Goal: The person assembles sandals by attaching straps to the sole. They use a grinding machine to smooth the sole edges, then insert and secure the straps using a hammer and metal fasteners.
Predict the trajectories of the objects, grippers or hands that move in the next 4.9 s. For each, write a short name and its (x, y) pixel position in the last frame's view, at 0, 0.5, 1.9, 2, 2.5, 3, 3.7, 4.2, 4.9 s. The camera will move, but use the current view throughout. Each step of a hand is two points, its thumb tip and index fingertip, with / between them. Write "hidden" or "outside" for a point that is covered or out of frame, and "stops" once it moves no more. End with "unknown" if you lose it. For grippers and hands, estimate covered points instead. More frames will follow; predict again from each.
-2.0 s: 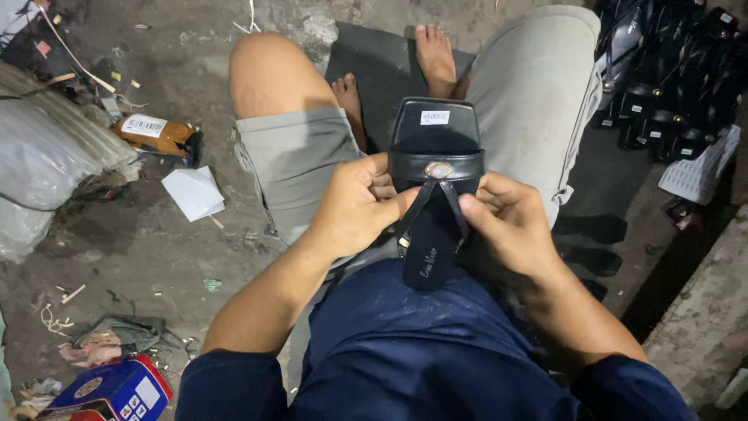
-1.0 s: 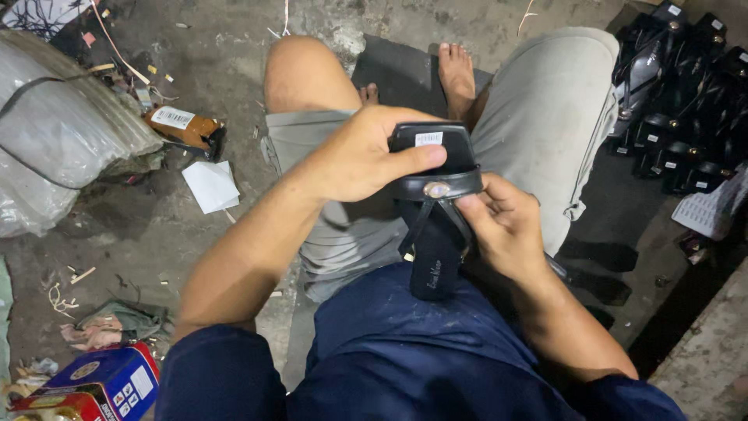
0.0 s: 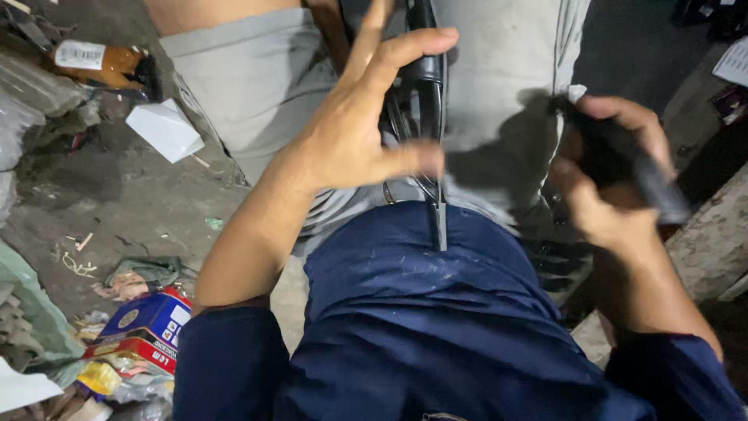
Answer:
black strapped sandal with gold ornament: (430, 111) (429, 126) (446, 129) (446, 132) (453, 136) (452, 146) (446, 144) (461, 157) (450, 140)
hammer with black handle: (619, 158) (521, 213) (540, 216) (534, 224) (566, 192) (593, 193) (582, 199) (640, 183) (602, 192)
left hand: (428, 195)/(416, 32) (421, 212)/(435, 45) (445, 190)/(455, 88) (445, 187)/(461, 87) (443, 204)/(470, 39) (457, 199)/(472, 65) (457, 212)/(473, 82) (470, 221)/(491, 120) (472, 173)/(479, 109)
right hand: (542, 166)/(558, 125) (470, 224)/(474, 208) (475, 226)/(481, 211) (469, 211)/(480, 200) (504, 202)/(510, 183) (509, 205)/(513, 190) (502, 203)/(509, 189) (533, 222)/(532, 205) (519, 186)/(531, 175)

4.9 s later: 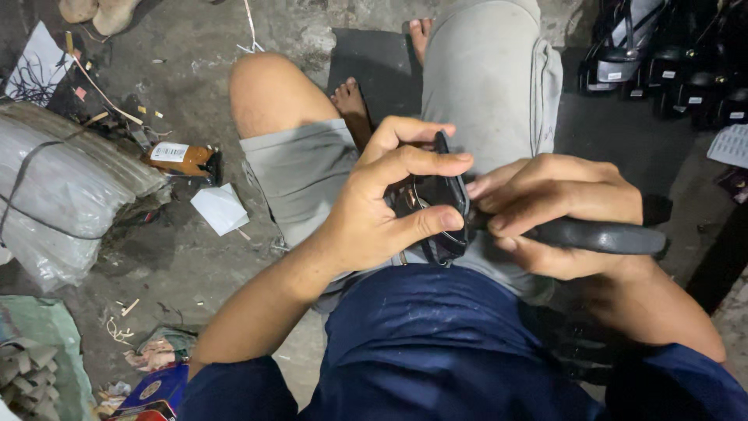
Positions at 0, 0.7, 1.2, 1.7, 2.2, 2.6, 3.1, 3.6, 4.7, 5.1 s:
black strapped sandal with gold ornament: (439, 199) (421, 196) (423, 213) (414, 212) (411, 213) (412, 217) (414, 205) (406, 178) (399, 161) (413, 164)
hammer with black handle: (567, 234) (547, 236) (523, 241) (515, 236) (518, 242) (525, 237) (527, 229) (516, 218) (487, 260) (516, 244)
left hand: (460, 224)/(459, 175) (448, 245)/(454, 143) (441, 245)/(456, 188) (440, 239)/(433, 207) (440, 241)/(433, 220) (443, 243)/(440, 228) (444, 252)/(452, 191) (436, 247)/(458, 182) (421, 210)/(361, 94) (429, 239)/(432, 150)
right hand: (501, 233)/(507, 223) (485, 242)/(492, 228) (468, 242)/(474, 235) (466, 241)/(474, 231) (468, 242)/(477, 234) (475, 244)/(483, 233) (480, 253)/(477, 242) (473, 241)/(467, 228) (436, 272)/(459, 225) (473, 257)/(477, 241)

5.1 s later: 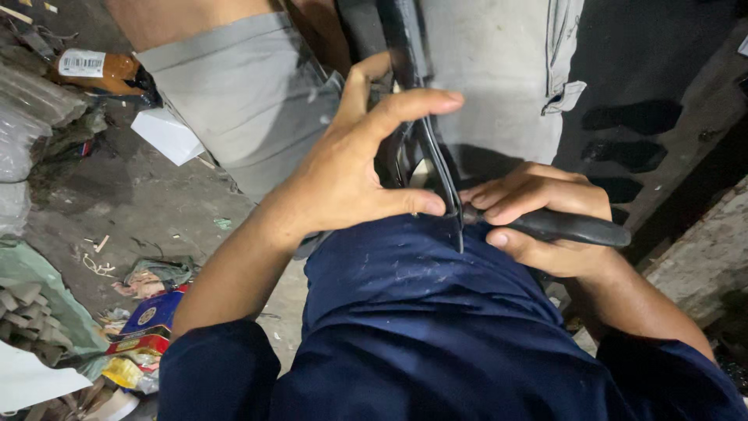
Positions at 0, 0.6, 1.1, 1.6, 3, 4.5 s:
black strapped sandal with gold ornament: (418, 123) (429, 135) (443, 129) (451, 156) (441, 117) (445, 140)
hammer with black handle: (543, 225) (546, 212) (552, 183) (545, 165) (524, 208) (477, 154)
left hand: (436, 216)/(444, 105) (448, 219)/(466, 120) (430, 154)/(438, 13) (455, 166)/(471, 64) (443, 156)/(444, 5) (345, 161)/(334, 132)
right hand: (489, 236)/(495, 217) (484, 223)/(487, 209) (494, 200)/(495, 188) (498, 183)/(498, 168) (519, 235)/(510, 184) (567, 181)/(582, 152)

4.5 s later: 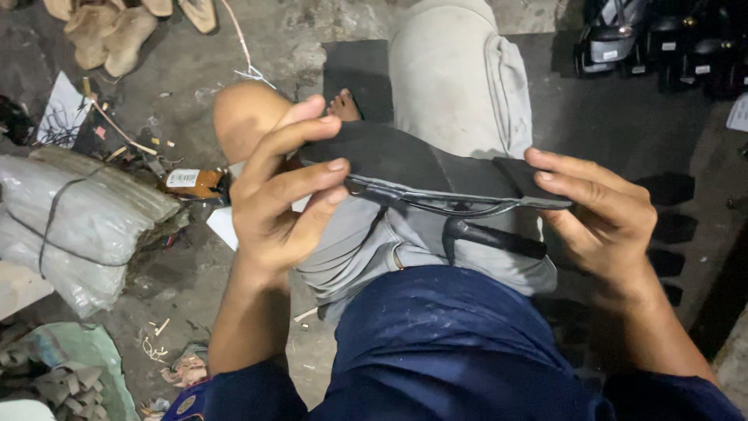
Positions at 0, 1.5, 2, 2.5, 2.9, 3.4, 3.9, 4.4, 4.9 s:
black strapped sandal with gold ornament: (432, 175) (526, 64) (519, 42) (519, 42) (518, 46) outside (514, 43) (455, 37) (471, 45)
left hand: (349, 190)/(339, 167) (209, 81)/(156, 62) (180, 83)/(157, 63) (172, 81)/(156, 70) (180, 77)/(162, 67) (314, 49)/(239, 3) (492, 150)/(492, 101) (450, 147)/(441, 90) (461, 156)/(436, 100)
right hand: (536, 200)/(540, 175) (533, 93)/(528, 96) (520, 120)/(523, 123) (512, 75)/(531, 86) (526, 47)/(548, 37) outside (576, 106)/(563, 63) (482, 180)/(479, 146) (531, 109)/(540, 115)

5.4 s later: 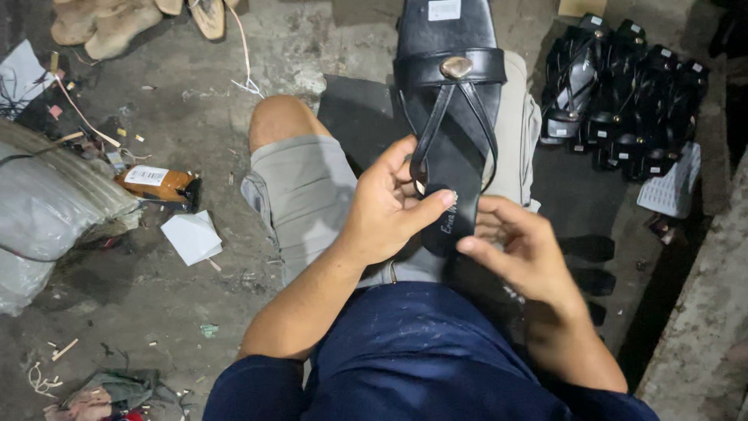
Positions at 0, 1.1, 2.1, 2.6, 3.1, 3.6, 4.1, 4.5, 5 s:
black strapped sandal with gold ornament: (450, 117) (481, 91) hidden hidden hidden hidden hidden hidden hidden
hammer with black handle: (451, 236) (451, 236) (451, 236) (451, 236) (451, 236) (465, 211) (478, 245) (458, 226) (461, 261)
left hand: (447, 200)/(436, 140) (241, 95)/(201, 72) (275, 71)/(231, 59) (285, 57)/(243, 41) (287, 65)/(243, 54) (430, 186)/(422, 156) (483, 224)/(503, 199) (467, 216)/(486, 189) (438, 119)/(445, 83)
right hand: (469, 241)/(466, 206) (478, 165)/(480, 166) unknown

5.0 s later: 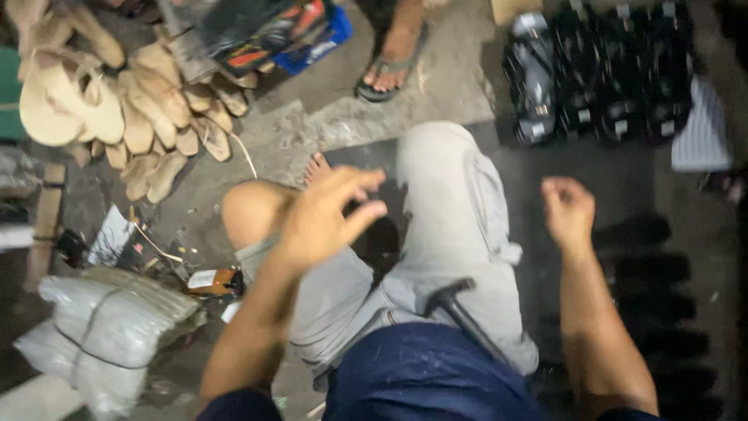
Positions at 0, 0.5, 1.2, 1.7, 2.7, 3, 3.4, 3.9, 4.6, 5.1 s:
black sandal sole: hidden (232, 50) (242, 66) (241, 70) outside outside (234, 3) outside outside (408, 160)
left hand: (380, 209)/(377, 177) (216, 81)/(185, 59) (234, 108)/(200, 74) (231, 105)/(195, 84) (211, 27)/outside (221, 48)/(191, 23) (233, 65)/(210, 34) (209, 7)/outside (231, 51)/(200, 34) (385, 134)/(392, 138)
right hand: (538, 174)/(538, 175) (259, 14)/outside (264, 46)/(276, 10) (261, 54)/(281, 34) outside outside outside outside outside outside

